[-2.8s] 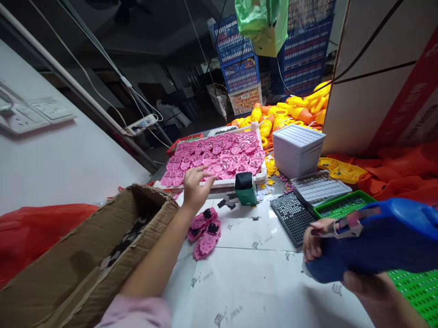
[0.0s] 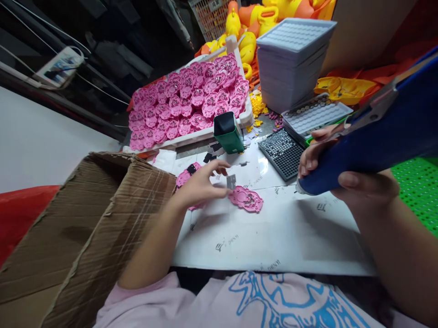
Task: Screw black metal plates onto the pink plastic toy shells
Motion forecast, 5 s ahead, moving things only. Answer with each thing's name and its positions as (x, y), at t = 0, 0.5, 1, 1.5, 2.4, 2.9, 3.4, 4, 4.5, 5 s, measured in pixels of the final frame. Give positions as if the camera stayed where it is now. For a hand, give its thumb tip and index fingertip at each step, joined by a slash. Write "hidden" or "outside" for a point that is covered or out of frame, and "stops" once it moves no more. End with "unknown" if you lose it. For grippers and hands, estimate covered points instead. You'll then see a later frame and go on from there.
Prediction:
blue electric screwdriver: (376, 141) (357, 153) (350, 151) (336, 156) (328, 159) (376, 83) (355, 37) (341, 52) (312, 108) (284, 143)
pink plastic toy shell: (246, 200) (252, 201) (256, 203) (260, 201) (260, 201) (265, 195) (270, 181) stops
small dark metal plate: (231, 181) (252, 200) (255, 199) (259, 201) (260, 201) (262, 195) (269, 181) stops
left hand: (229, 190)/(230, 169) (247, 206)/(255, 199) (253, 213)/(261, 205) (257, 208)/(264, 202) (258, 209)/(260, 206) (260, 202)/(264, 201) (268, 189)/(271, 188) stops
right hand: (339, 179)/(317, 136) (346, 179)/(321, 134) (342, 175)/(323, 131) (344, 172)/(321, 130) (344, 173)/(321, 131) (341, 112)/(327, 77) (295, 98)/(310, 89) (292, 102)/(301, 89) (297, 115)/(299, 87) (288, 144)/(285, 113)

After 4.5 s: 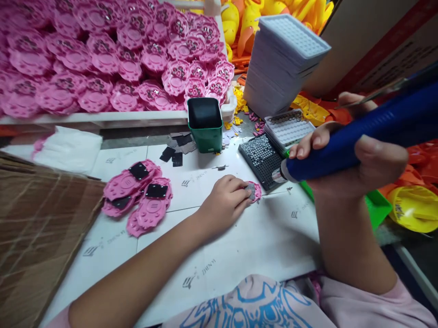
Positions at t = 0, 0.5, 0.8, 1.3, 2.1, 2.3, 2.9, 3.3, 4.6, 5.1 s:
blue electric screwdriver: (370, 135) (311, 163) (307, 161) (310, 163) (314, 163) (316, 164) (306, 160) (318, 157) (359, 116) (358, 116)
pink plastic toy shell: (255, 192) (254, 192) (254, 192) (254, 192) (254, 192) (255, 192) (254, 192) (254, 192) (250, 212) (251, 213)
small dark metal plate: (251, 191) (251, 192) (251, 193) (251, 192) (251, 193) (251, 193) (250, 192) (251, 191) (251, 200) (251, 201)
left hand: (251, 199)/(252, 200) (252, 199)/(253, 199) (252, 199)/(253, 199) (252, 199)/(254, 200) (253, 200)/(254, 200) (253, 200)/(254, 200) (253, 199)/(254, 200) (252, 200)/(254, 200) (248, 207)/(247, 198) (248, 208)/(252, 195)
right hand: (349, 138)/(350, 102) (322, 168)/(318, 128) (317, 165)/(321, 129) (318, 172)/(314, 130) (320, 177)/(312, 134) (320, 177)/(311, 133) (289, 176)/(284, 152) (289, 176)/(280, 162) (319, 124)/(322, 117) (317, 128)/(320, 120)

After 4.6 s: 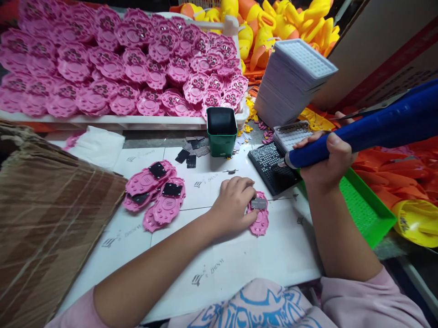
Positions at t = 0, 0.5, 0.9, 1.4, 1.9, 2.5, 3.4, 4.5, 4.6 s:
blue electric screwdriver: (366, 130) (365, 130) (369, 128) (348, 167) (333, 170) (326, 171) (363, 131) (358, 134) (358, 133)
left hand: (256, 210)/(255, 201) (256, 211)/(260, 199) (258, 210)/(258, 201) (257, 205)/(254, 195) (257, 206)/(254, 196) (261, 239)/(255, 200) (263, 239)/(259, 197) stops
right hand: (329, 136)/(332, 129) (327, 139)/(330, 132) (328, 136)/(332, 123) (343, 176)/(339, 153) (324, 183)/(321, 145) (308, 186)/(302, 169) (334, 135)/(336, 137) (328, 139)/(326, 134) (329, 138)/(325, 136)

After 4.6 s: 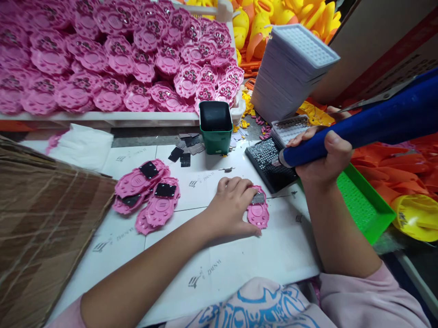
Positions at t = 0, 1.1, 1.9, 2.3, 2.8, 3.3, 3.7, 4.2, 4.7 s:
blue electric screwdriver: (361, 127) (336, 162) (325, 166) (325, 166) (352, 135) (346, 135) (349, 132) (350, 166) (316, 178)
pink plastic toy shell: (258, 209) (255, 198) (255, 198) (255, 198) (257, 200) stops
small dark metal plate: (258, 199) (253, 189) stops
left hand: (262, 235)/(258, 195) (263, 221)/(251, 184) (262, 221)/(251, 183) (262, 220)/(251, 183) (262, 224)/(255, 184) stops
right hand: (330, 133)/(325, 131) (336, 171)/(334, 136) (317, 176)/(318, 145) (308, 179)/(305, 159) (335, 136)/(334, 131) (320, 137)/(328, 129) (320, 136)/(323, 131) (372, 159)/(361, 122) (319, 191)/(312, 153)

